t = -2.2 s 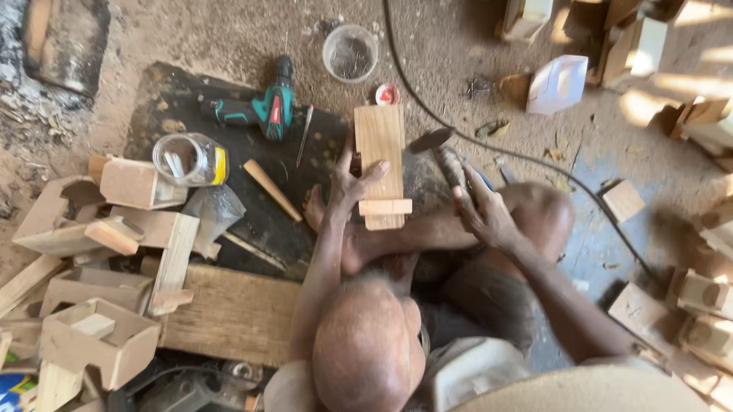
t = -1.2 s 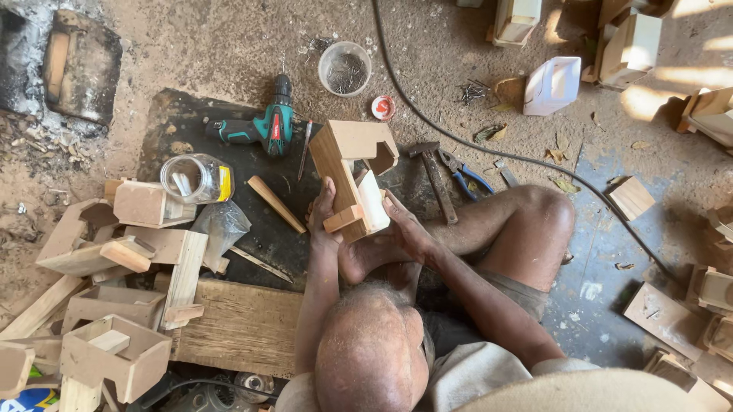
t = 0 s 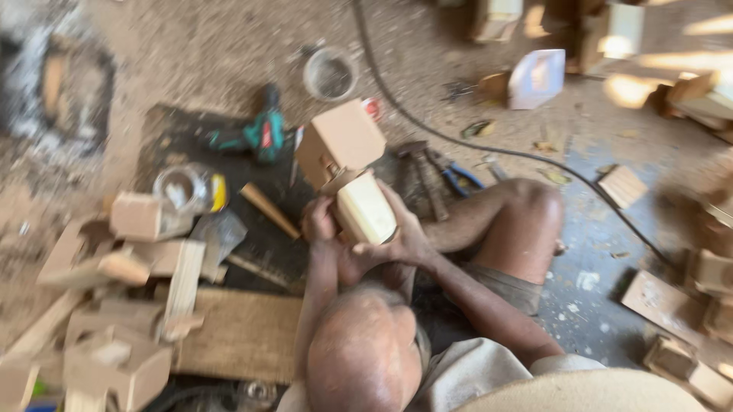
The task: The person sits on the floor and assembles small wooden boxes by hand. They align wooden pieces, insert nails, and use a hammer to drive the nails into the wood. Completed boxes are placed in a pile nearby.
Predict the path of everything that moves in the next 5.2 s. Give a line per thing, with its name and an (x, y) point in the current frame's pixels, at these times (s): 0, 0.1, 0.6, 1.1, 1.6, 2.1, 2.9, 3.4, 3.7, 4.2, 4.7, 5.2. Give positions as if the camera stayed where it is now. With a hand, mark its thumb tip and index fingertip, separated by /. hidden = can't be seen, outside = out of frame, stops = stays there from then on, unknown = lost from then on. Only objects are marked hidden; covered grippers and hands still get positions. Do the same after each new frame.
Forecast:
wooden toy truck body: (348, 169) (360, 172) (501, 135) outside (724, 18) (687, 45) stops
wooden toy truck body: (704, 101) (704, 101) (704, 101) (704, 101) (704, 101) outside outside outside (656, 110) (419, 168) (344, 239) (296, 238)
small wooden block: hidden hidden (360, 174) (360, 174) (360, 174) (360, 174) (360, 174) (360, 174) (360, 174) (360, 174) (361, 166) (362, 159)
left hand: (329, 188)/(344, 178) (334, 189)/(353, 179) (377, 204)/(384, 190) (402, 236)/(398, 218) (386, 249)/(383, 232) (382, 249)/(378, 231) (387, 245)/(383, 228) (367, 246)/(366, 227) (282, 242)/(282, 226) (220, 355)/(210, 340) (357, 259)/(355, 212) (305, 259)/(310, 218)
right hand: (360, 254)/(379, 180) (361, 254)/(380, 184) (456, 218)/(478, 167) (630, 128)/(676, 104) (619, 74)/(672, 66) (696, 89)/(729, 92) (703, 109)/outside (676, 138)/outside (592, 171)/(597, 114) (468, 199)/(428, 166) (413, 252)/(374, 225) (364, 168)/(375, 150)

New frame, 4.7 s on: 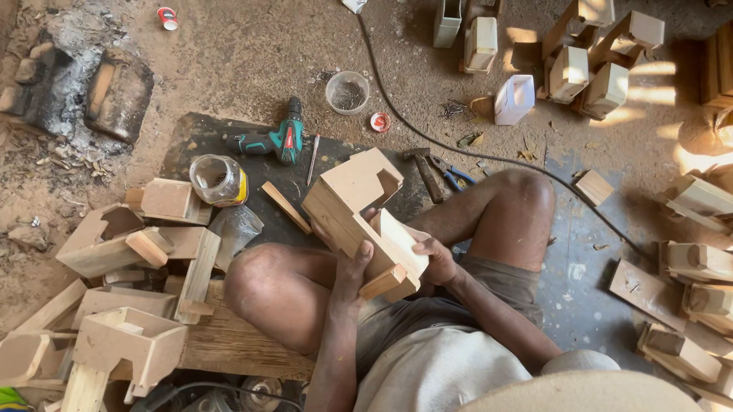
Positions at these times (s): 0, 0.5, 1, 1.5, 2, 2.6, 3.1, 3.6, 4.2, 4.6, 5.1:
wooden toy truck body: (362, 223) (317, 222) (322, 213) (324, 210) (320, 210) (343, 182) (357, 178) (364, 181) (372, 181) (375, 181) (381, 182)
small wooden block: (368, 176) (368, 174) (376, 183) (379, 194) (375, 200) hidden hidden hidden hidden hidden hidden
left hand: (371, 246)/(364, 215) (323, 247)/(324, 219) (330, 234)/(335, 213) (335, 233)/(332, 210) (338, 231)/(326, 216) (352, 196)/(345, 187) (363, 194)/(357, 186) (372, 198)/(368, 193) (380, 200)/(375, 195) (381, 194)/(376, 191) (302, 201)/(293, 200)
right hand: (419, 245)/(382, 225) (369, 183)/(378, 170) (368, 201)/(380, 171) (369, 200)/(373, 184) (373, 207)/(370, 188) (376, 215)/(367, 201) (374, 220)/(368, 205) (371, 226)/(367, 207) (388, 218)/(379, 201) (389, 220)/(381, 203) (398, 220)/(390, 208)

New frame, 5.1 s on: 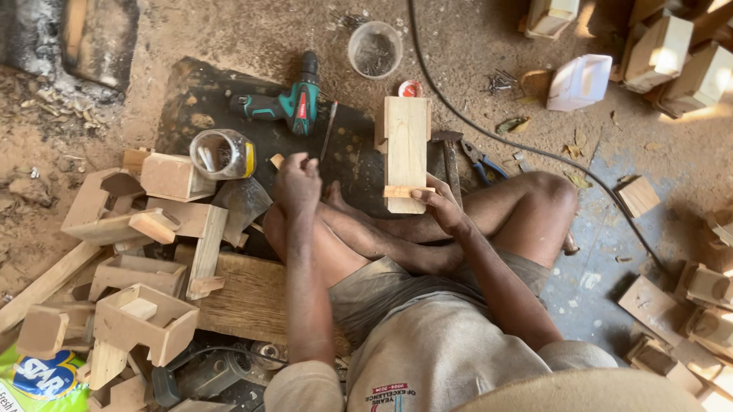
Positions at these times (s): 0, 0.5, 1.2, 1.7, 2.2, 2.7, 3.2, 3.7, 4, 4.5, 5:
wooden toy truck body: (405, 153) (412, 148) (417, 143) (424, 124) (426, 118) (427, 111) (427, 112) (421, 110) (418, 110) (417, 107) (408, 123)
short wooden stick: (277, 161) (277, 161) (277, 161) (277, 161) (277, 161) (277, 161) (292, 176) (298, 166) stops
clear plastic bag: (242, 203) (242, 203) (242, 203) (242, 203) (242, 203) (242, 203) (242, 203) (240, 186) (269, 192) stops
left hand: (314, 158)/(304, 155) (300, 164)/(290, 161) (266, 167)/(261, 164) (344, 208)/(328, 198) (274, 191)/(248, 183) (343, 180)/(334, 172) (329, 194)/(320, 182) (251, 187)/(239, 184) (298, 181)/(290, 180) (284, 200)/(277, 202) (267, 218)/(256, 213)
right hand: (417, 193)/(409, 173) (423, 188)/(414, 171) (429, 181)/(419, 169) (442, 159)/(425, 149) (444, 150)/(427, 138) (447, 147)/(428, 139) (447, 144)/(432, 142) (445, 139)/(427, 140) (443, 136)/(424, 143) (431, 127)/(414, 144) (413, 151)/(399, 149)

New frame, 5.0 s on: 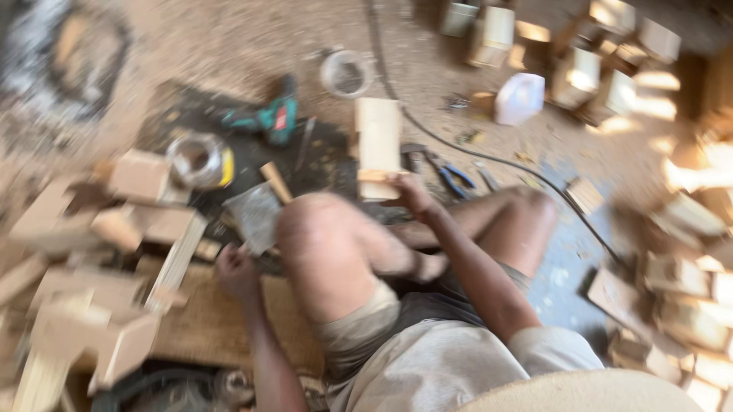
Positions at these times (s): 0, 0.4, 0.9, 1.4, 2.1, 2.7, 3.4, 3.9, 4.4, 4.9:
wooden toy truck body: (378, 148) (366, 155) (361, 162) (366, 159) (372, 159) (373, 164) stops
plastic jar with yellow label: (200, 161) (200, 161) (200, 161) (200, 161) (212, 177) (208, 185) (216, 189) (215, 183) (217, 181) (209, 179)
left hand: (240, 244)/(230, 240) (243, 226)/(234, 221) (298, 210)/(291, 202) (290, 205)/(285, 197) (231, 177)/(231, 177) (221, 189)/(220, 187) (223, 185)/(226, 185) (201, 178)/(203, 179) (214, 170)/(224, 168) (309, 179)/(312, 179)
right hand: (384, 171)/(371, 173) (375, 183)/(365, 175) (371, 193)/(360, 181) (376, 187)/(366, 179) (383, 185)/(374, 177) (386, 187)/(374, 181) (394, 192)/(382, 189) (390, 192)/(380, 186) stops

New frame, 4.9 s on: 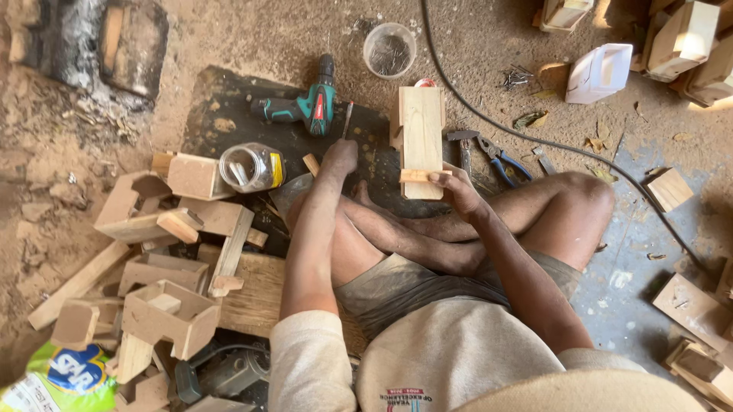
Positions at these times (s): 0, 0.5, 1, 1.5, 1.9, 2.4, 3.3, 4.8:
wooden toy truck body: (420, 142) (419, 141) (415, 140) (411, 141) (408, 141) (406, 142) (407, 134) (415, 134)
hammer: (464, 151) (464, 151) (464, 151) (464, 151) (464, 151) (464, 151) hidden (487, 135)
left hand: (352, 153)/(354, 151) (353, 153)/(350, 148) (354, 138)/(353, 136) (389, 194)/(390, 188) (400, 195)/(402, 194) (396, 195)/(401, 194) (409, 179)/(409, 177) (414, 181)/(408, 176)
right hand: (433, 177)/(424, 165) (432, 176)/(421, 163) (427, 176)/(418, 162) (420, 177)/(410, 163) (415, 179)/(405, 162) (412, 180)/(403, 161) (416, 162)/(406, 153) (481, 161)/(495, 137)

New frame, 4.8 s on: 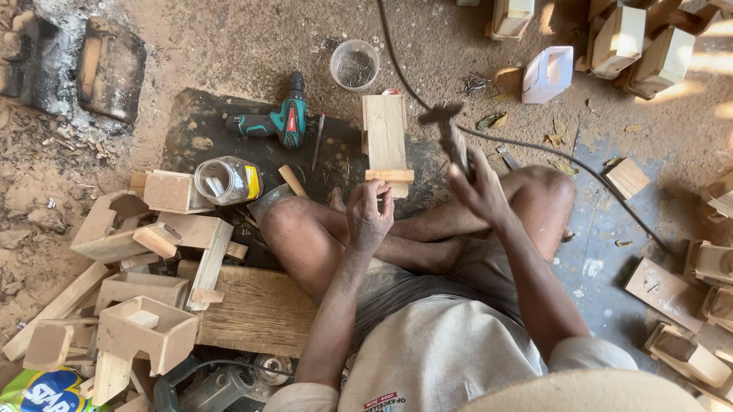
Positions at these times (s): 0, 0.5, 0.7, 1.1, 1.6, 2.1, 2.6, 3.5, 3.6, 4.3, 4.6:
hammer: (452, 140) (421, 203) (424, 193) (419, 200) (423, 196) (431, 156) (423, 157) (433, 163) (440, 178) (450, 198) (451, 206)
left hand: (389, 188)/(382, 183) (388, 192)/(381, 184) (389, 190)/(382, 184) (389, 193)/(383, 187) (388, 191)/(383, 188) (387, 190)/(380, 184) (359, 187)/(345, 176) (383, 169)/(383, 164) stops
right hand: (450, 165)/(462, 142) (441, 229)/(432, 194) (441, 225)/(440, 187) (438, 230)/(433, 193) (436, 229)/(440, 188) (404, 188)/(420, 177) (393, 190)/(410, 179) (416, 192)/(432, 181) (438, 208)/(454, 175) (448, 230)/(451, 193) (451, 232)/(456, 200)

